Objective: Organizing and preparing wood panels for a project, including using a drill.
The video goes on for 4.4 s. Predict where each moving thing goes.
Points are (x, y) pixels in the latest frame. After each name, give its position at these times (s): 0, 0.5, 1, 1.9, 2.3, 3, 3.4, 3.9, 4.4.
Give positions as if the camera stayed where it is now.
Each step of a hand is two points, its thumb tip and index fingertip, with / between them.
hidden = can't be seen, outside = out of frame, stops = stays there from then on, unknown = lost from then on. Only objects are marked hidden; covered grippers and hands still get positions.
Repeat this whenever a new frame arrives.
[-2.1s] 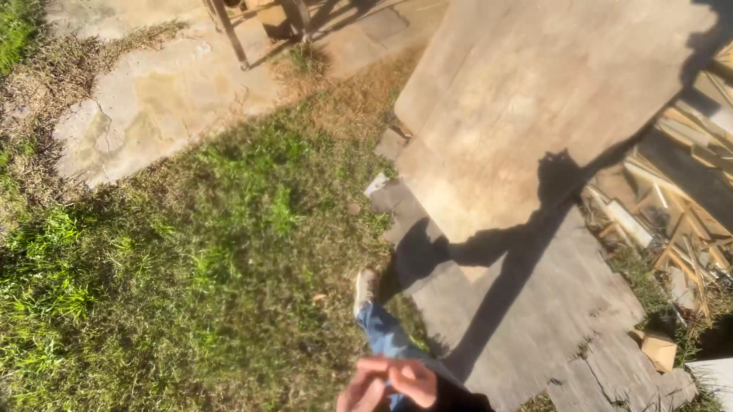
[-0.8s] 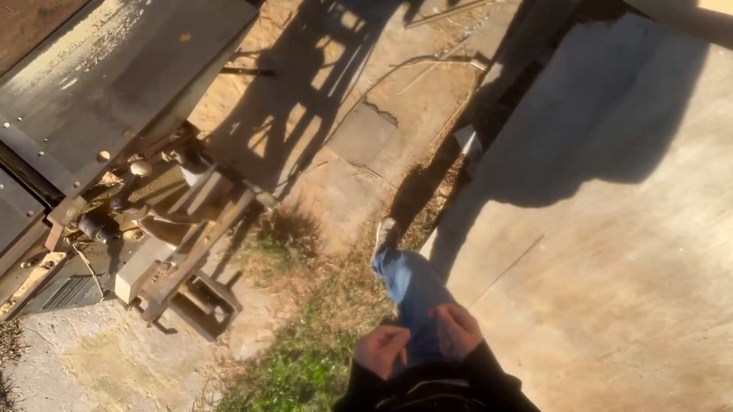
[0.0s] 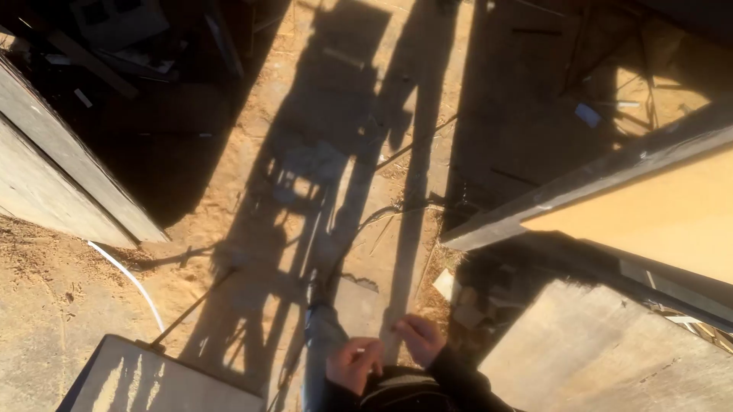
left hand: (379, 340)/(382, 339) (324, 168)/(326, 170) (324, 28)/(326, 32) outside outside outside outside outside outside
right hand: (400, 325)/(395, 328) (343, 160)/(338, 167) (337, 32)/(334, 40) outside outside outside outside outside outside

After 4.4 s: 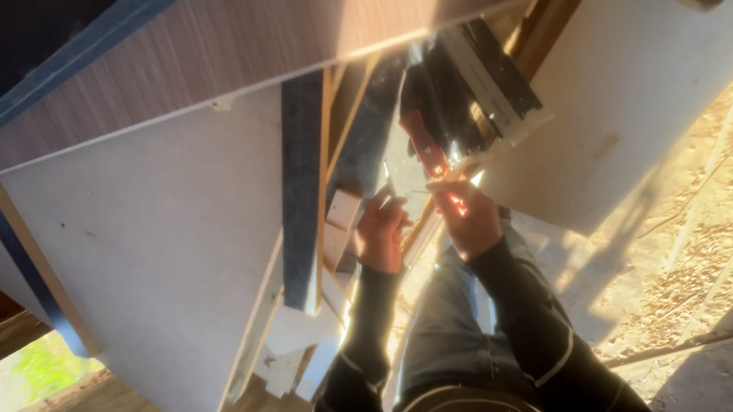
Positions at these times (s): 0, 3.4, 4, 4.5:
thin drill bit: (421, 191) hidden hidden outside
small silver metal tool: (387, 175) outside outside outside
right hand: (435, 196)/(431, 188) outside outside outside

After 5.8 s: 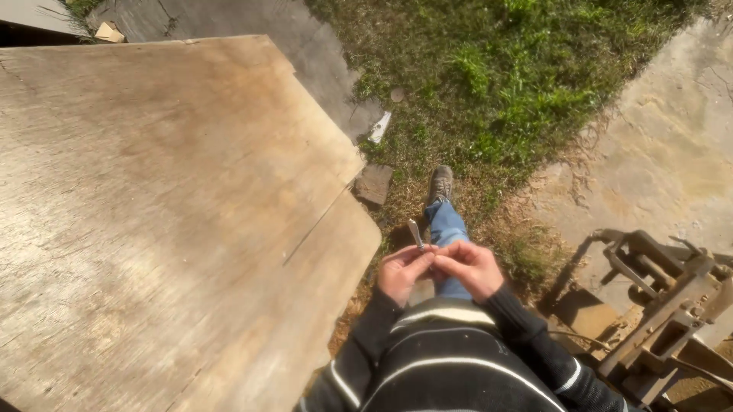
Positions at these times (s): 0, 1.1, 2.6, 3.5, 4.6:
small silver metal tool: (416, 235) outside outside outside outside
left hand: (429, 253)/(435, 248) outside outside outside outside
right hand: (443, 253)/(439, 252) outside outside outside outside

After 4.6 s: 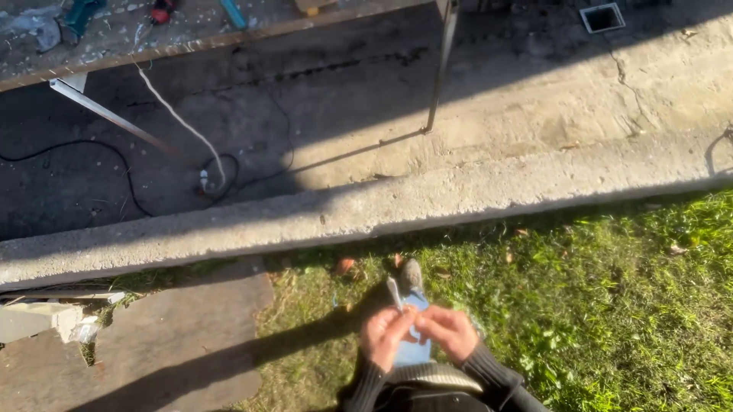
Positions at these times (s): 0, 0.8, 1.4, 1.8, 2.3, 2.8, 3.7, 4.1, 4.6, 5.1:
small silver metal tool: (395, 294) (405, 101) outside outside outside outside hidden hidden hidden hidden
left hand: (410, 311)/(417, 311) (412, 113)/(416, 109) outside outside outside outside outside outside outside outside
right hand: (422, 318)/(419, 325) (430, 107)/(427, 112) outside outside outside outside outside outside outside outside

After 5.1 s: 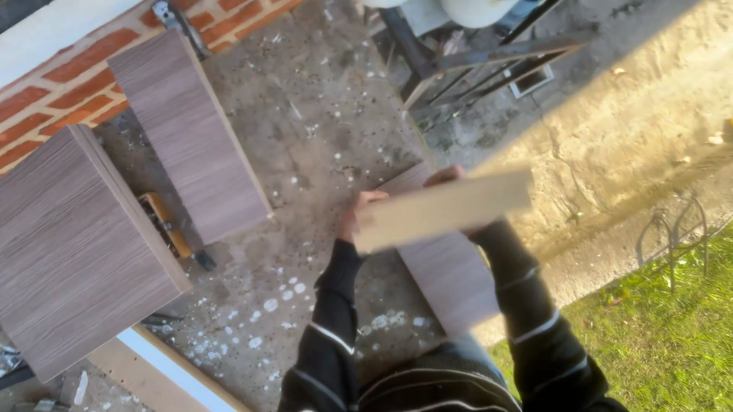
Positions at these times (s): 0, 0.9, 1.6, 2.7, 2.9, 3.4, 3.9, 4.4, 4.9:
pair of stacked wood-grain panels: (441, 213) (472, 256) (486, 267) (474, 251) (474, 248) (471, 261) (488, 267) (489, 266) (495, 265)
left hand: (380, 209)/(385, 203) (435, 257)/(420, 213) (438, 260)/(432, 221) (415, 255)/(393, 231) (414, 254)/(393, 231) (418, 268)/(390, 231) (440, 261)/(414, 221) (441, 259)/(413, 216) (441, 279)/(400, 217)
right hand: (425, 217)/(425, 180) (470, 267)/(493, 216) (539, 262)/(524, 236) (483, 255)/(478, 252) (482, 255)/(477, 252) (499, 272)/(519, 240) (541, 267)/(538, 242) (539, 262)/(537, 237) (562, 290)/(563, 222)

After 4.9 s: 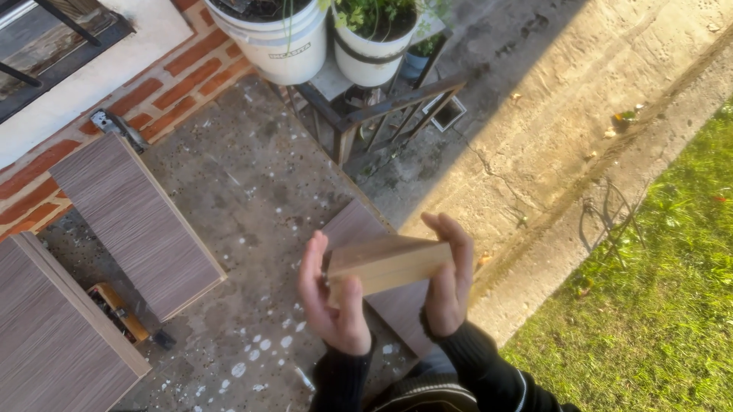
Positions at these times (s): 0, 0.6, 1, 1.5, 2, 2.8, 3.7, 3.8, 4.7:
pair of stacked wood-grain panels: (387, 263) (407, 264) (355, 246) (321, 288) (325, 311) (305, 329) (288, 342) (289, 341) (311, 340)
left hand: (348, 286)/(307, 244) (375, 276)/(336, 236) (345, 267)/(334, 252) outside/(279, 324) (351, 407)/(297, 338) outside/(293, 365) outside/(242, 362) outside/(249, 360) (277, 382)/(283, 347)
right hand: (445, 270)/(443, 218) (394, 262)/(400, 229) (379, 286)/(376, 259) (355, 276)/(343, 271) (353, 290)/(335, 300) (333, 308)/(323, 321) (316, 313)/(293, 318) (317, 312)/(295, 317) (345, 356)/(334, 319)

